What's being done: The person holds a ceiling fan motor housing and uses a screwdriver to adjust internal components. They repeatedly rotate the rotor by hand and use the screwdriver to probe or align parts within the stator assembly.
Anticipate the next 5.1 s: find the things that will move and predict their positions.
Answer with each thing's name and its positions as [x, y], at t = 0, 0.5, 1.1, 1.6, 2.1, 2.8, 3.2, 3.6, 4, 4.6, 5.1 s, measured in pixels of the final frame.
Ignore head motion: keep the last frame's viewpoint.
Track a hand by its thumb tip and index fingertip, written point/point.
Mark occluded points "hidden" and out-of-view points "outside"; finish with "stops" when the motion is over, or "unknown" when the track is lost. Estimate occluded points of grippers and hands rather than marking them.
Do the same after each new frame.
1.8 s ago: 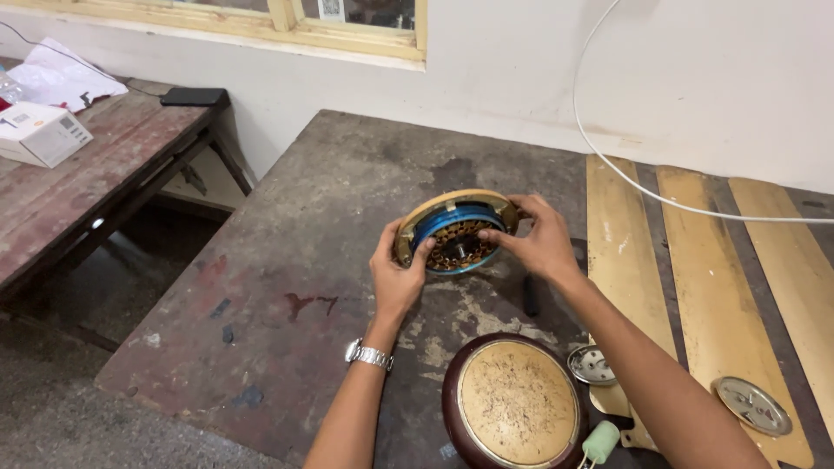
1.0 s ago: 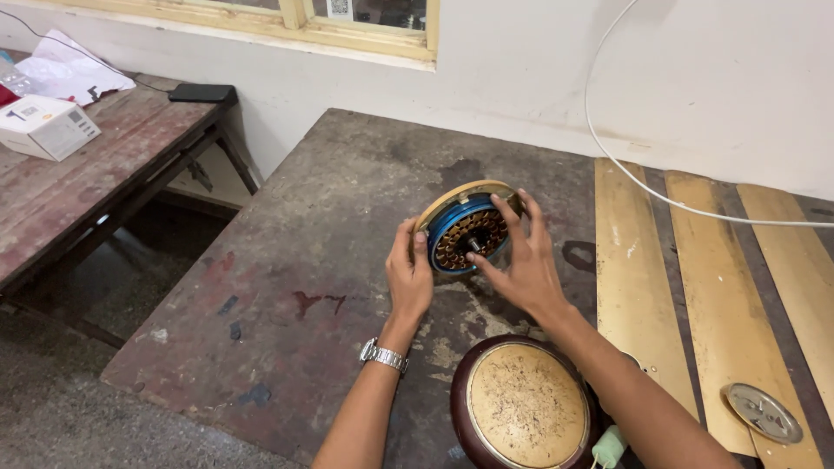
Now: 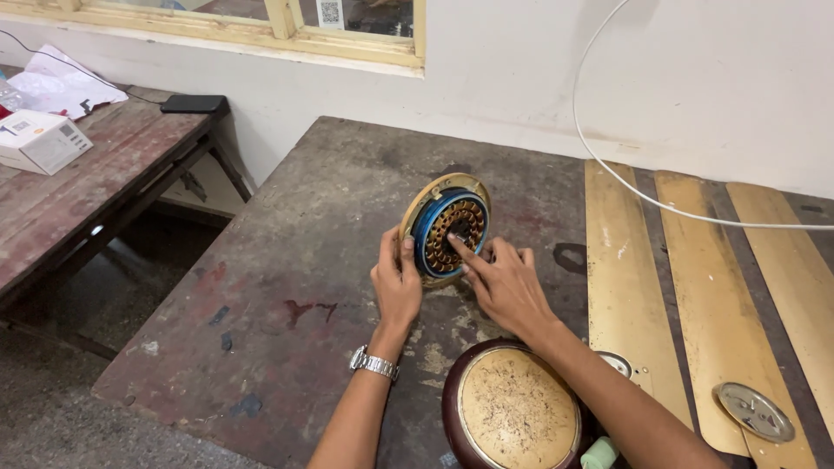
beige fan motor housing with copper stator: [446, 228] [449, 226] [454, 236] [466, 241] [470, 243] [476, 252] [473, 252] [471, 246] [452, 231] [434, 232] [436, 225]
blue metal rotor ring: [452, 233] [454, 234] [463, 248] [475, 252] [474, 255] [479, 292] [474, 287] [476, 275] [469, 282] [503, 280] [471, 234]
left hand: [407, 238]/[408, 225] [415, 239]/[413, 227] [432, 246]/[425, 221] [438, 244]/[434, 224] [433, 252]/[420, 255] [438, 250]/[441, 275] [437, 252]/[446, 273] [460, 249]/[412, 230] [447, 242]/[416, 220] [428, 237]/[401, 220] [437, 242]/[406, 219]
right hand: [468, 269]/[451, 237] [426, 278]/[454, 189] [437, 291]/[466, 213] [444, 289]/[481, 214] [502, 234]/[501, 221] [504, 246]/[516, 262] [488, 250]/[499, 261] [497, 232]/[504, 244] [481, 240]/[487, 261] [516, 275]/[503, 270] [453, 283]/[457, 260]

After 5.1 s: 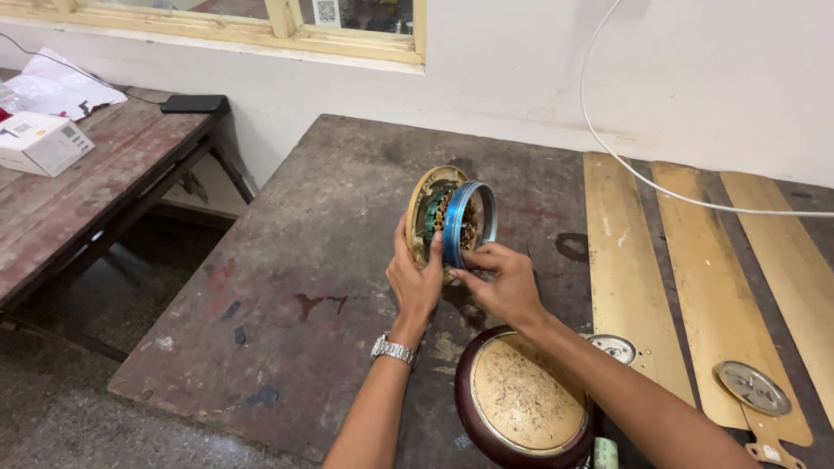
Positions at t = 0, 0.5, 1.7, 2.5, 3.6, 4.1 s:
beige fan motor housing with copper stator: [437, 218] [445, 218] [462, 225] [471, 225] [461, 228] [457, 223]
blue metal rotor ring: [470, 225] [462, 226] [475, 233] [479, 236] [464, 243] [463, 235]
left hand: [438, 234]/[407, 213] [440, 239]/[415, 213] [453, 247]/[435, 215] [441, 234]/[436, 209] [438, 244]/[427, 228] [437, 246]/[423, 228]
right hand: [455, 273]/[458, 251] [455, 277]/[454, 256] [455, 279]/[491, 186] [465, 254]/[497, 197] [497, 234]/[491, 205] [451, 262]/[493, 197]

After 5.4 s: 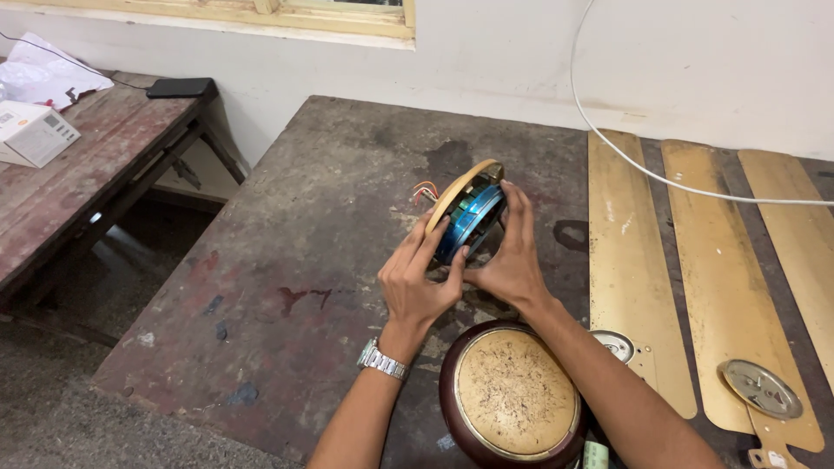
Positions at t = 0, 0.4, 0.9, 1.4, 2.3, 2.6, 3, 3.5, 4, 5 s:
blue metal rotor ring: [472, 224] [475, 224] [476, 223] [479, 218] [462, 214] [463, 213] [462, 213] [466, 212] stops
left hand: [460, 247]/[445, 217] [462, 248]/[453, 221] [456, 248]/[454, 223] [456, 245]/[438, 204] [424, 225]/[398, 188] [424, 226]/[400, 189] [432, 248]/[391, 187] [432, 246]/[398, 190] [431, 231]/[408, 207] [434, 229]/[426, 217]
right hand: [450, 268]/[506, 180] [454, 262]/[506, 181] [450, 261]/[505, 182] [451, 256]/[520, 177] [488, 234]/[515, 169] [482, 215]/[517, 170] [490, 213]/[515, 171] [502, 227]/[526, 178] [512, 212]/[527, 204] [512, 204]/[524, 199]

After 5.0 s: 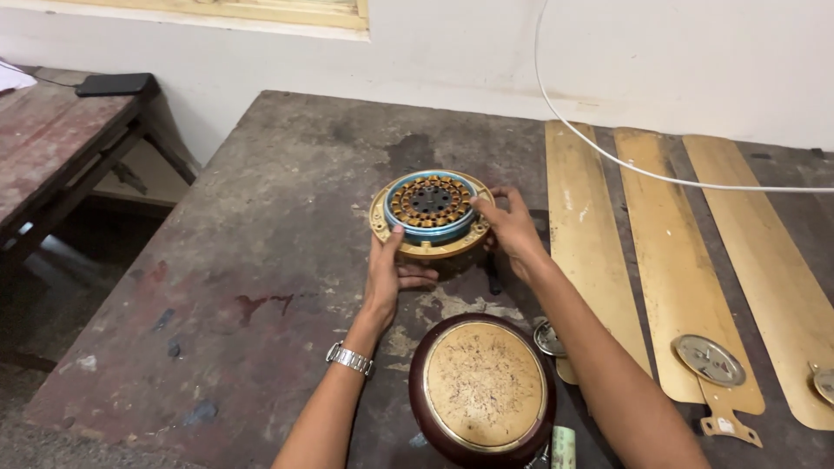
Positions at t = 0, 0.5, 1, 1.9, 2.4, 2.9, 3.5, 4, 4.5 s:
beige fan motor housing with copper stator: [431, 215] [431, 215] [424, 218] [422, 225] [447, 231] [451, 236] stops
blue metal rotor ring: [430, 206] [429, 206] [423, 209] [422, 218] [444, 227] [450, 232] [452, 238] stops
left hand: [396, 229]/[388, 218] [397, 225]/[396, 217] [381, 230]/[392, 220] [373, 245]/[383, 236] [398, 233]/[396, 220] [406, 233]/[414, 224] [406, 227]/[408, 216] stops
right hand: [473, 201]/[485, 195] [470, 203]/[486, 194] [437, 238]/[442, 222] [428, 267]/[437, 249] [437, 283]/[413, 188] [439, 275]/[424, 197] [438, 299]/[425, 201] [452, 296]/[430, 201] [453, 301]/[428, 203]

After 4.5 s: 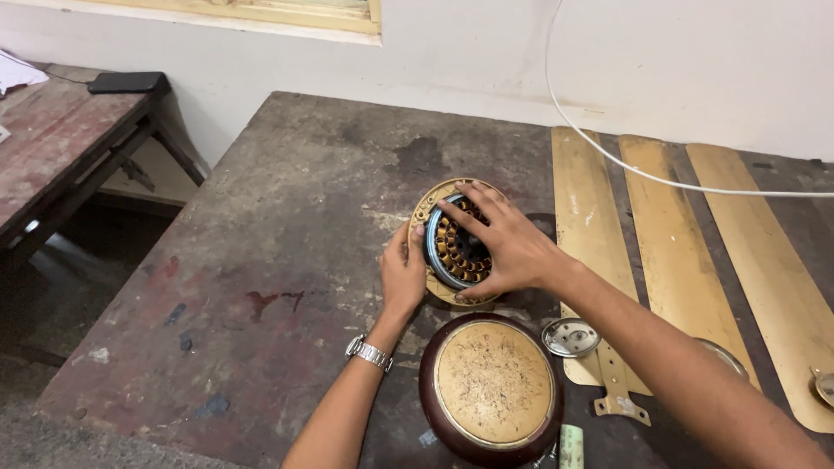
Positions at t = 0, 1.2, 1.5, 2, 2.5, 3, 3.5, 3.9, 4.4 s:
blue metal rotor ring: [463, 242] [466, 250] [467, 251] [471, 253] [468, 253] [467, 251] [471, 253] [482, 250] [480, 251]
left hand: [418, 227]/[418, 218] [416, 232]/[411, 222] [415, 233]/[422, 235] [418, 235]/[423, 244] [413, 238]/[427, 252] [411, 236]/[425, 258] [415, 240]/[423, 254] [419, 241]/[429, 251] [417, 241]/[431, 249]
right hand: [462, 299]/[441, 202] [456, 307]/[443, 215] [456, 310]/[445, 216] [458, 313]/[452, 216] [458, 313]/[449, 217] [458, 312]/[449, 216] [461, 314]/[455, 221] [466, 313]/[469, 224] [463, 313]/[465, 224]

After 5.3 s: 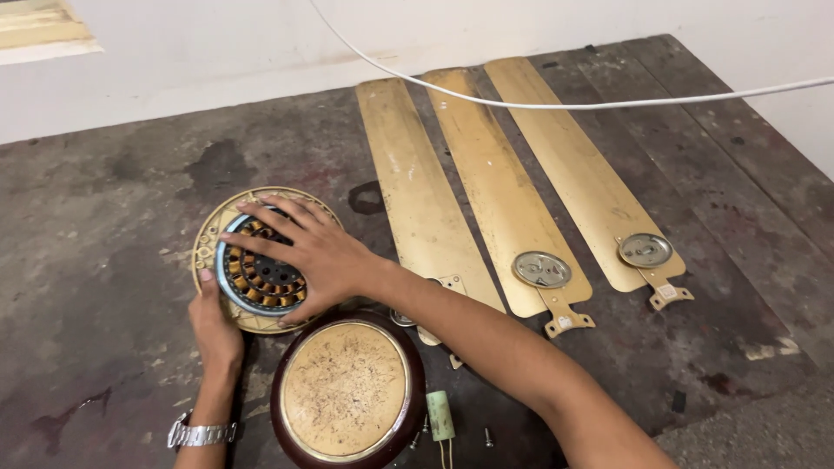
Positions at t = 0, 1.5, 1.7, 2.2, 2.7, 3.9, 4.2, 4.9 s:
right hand: [278, 329]/[226, 242] [281, 322]/[237, 233] [283, 320]/[239, 231] [282, 321]/[233, 235] stops

